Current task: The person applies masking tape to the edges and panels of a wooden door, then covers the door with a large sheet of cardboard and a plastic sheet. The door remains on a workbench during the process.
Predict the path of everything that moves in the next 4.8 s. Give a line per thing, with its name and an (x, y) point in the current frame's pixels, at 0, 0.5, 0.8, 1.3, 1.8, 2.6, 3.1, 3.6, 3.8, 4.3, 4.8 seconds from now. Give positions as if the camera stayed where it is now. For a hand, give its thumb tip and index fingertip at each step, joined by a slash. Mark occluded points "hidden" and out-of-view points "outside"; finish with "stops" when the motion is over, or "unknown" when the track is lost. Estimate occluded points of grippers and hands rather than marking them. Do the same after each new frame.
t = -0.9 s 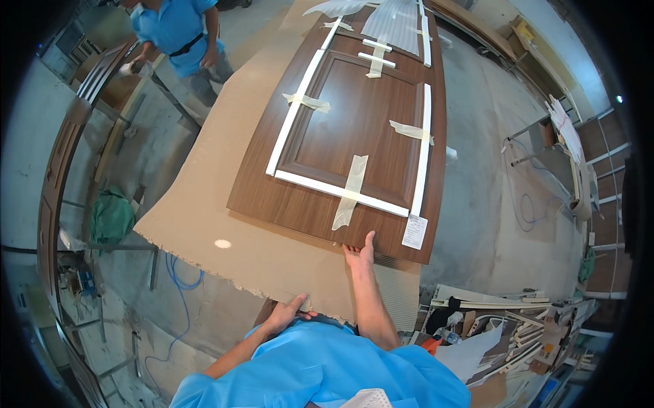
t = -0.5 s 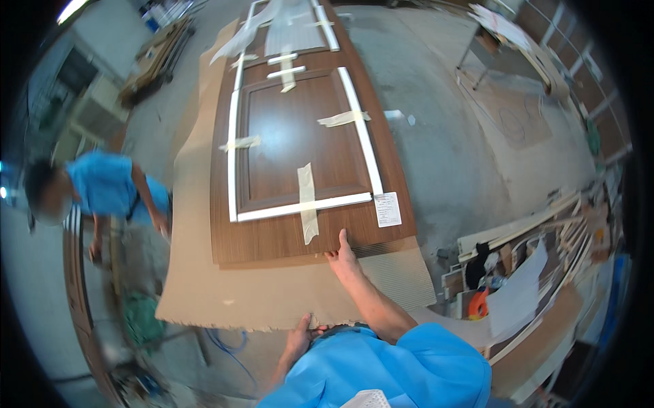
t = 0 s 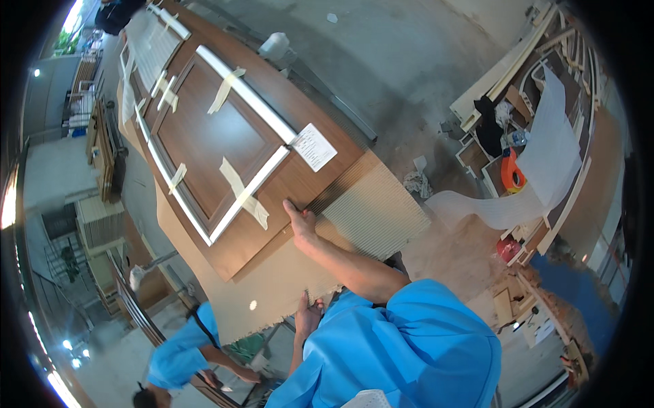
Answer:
large brown corrugated cardboard sheet: (281, 280) (278, 275) (282, 276) (279, 275) (261, 283) (221, 250) (271, 266) (165, 206) stops
white foam plastic sheet: (550, 148) (550, 148) (550, 148) (550, 148) (550, 148) (550, 148) (550, 148) (550, 148) (553, 148) (542, 160) (263, 355)
left hand: (301, 294)/(312, 291) (303, 296)/(310, 292) (298, 296)/(304, 293) (296, 298)/(308, 298) (300, 296)/(311, 291) (248, 259)/(262, 248) (262, 302)/(266, 296) (270, 301)/(275, 297) (281, 309)/(289, 308) (357, 251)/(355, 242) (272, 319)/(291, 307)
right hand: (286, 200)/(293, 208) (284, 201)/(291, 207) (287, 201)/(295, 208) (285, 202)/(290, 206) (295, 226)/(298, 221) (282, 219)/(281, 222) (360, 269)/(359, 258) (497, 217)/(500, 216) (529, 193)/(543, 202) (527, 160)/(528, 144) (289, 380)/(268, 387)

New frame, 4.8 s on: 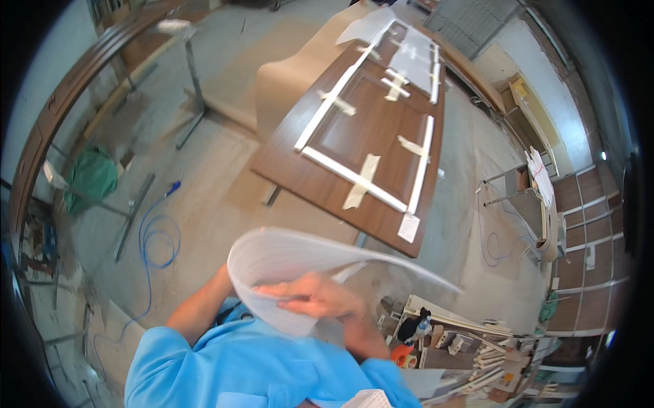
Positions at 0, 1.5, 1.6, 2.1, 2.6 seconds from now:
white foam plastic sheet: (301, 260) (296, 85) (298, 84) (290, 77) (285, 102)
left hand: (269, 240)/(294, 256) (299, 70)/(299, 71) (301, 74)/(299, 74) (297, 96)/(311, 88) (307, 105)/(318, 97)
right hand: (280, 308)/(254, 290) (283, 136)/(288, 142) (280, 135)/(286, 142) (277, 125)/(283, 132) (266, 177)/(266, 186)

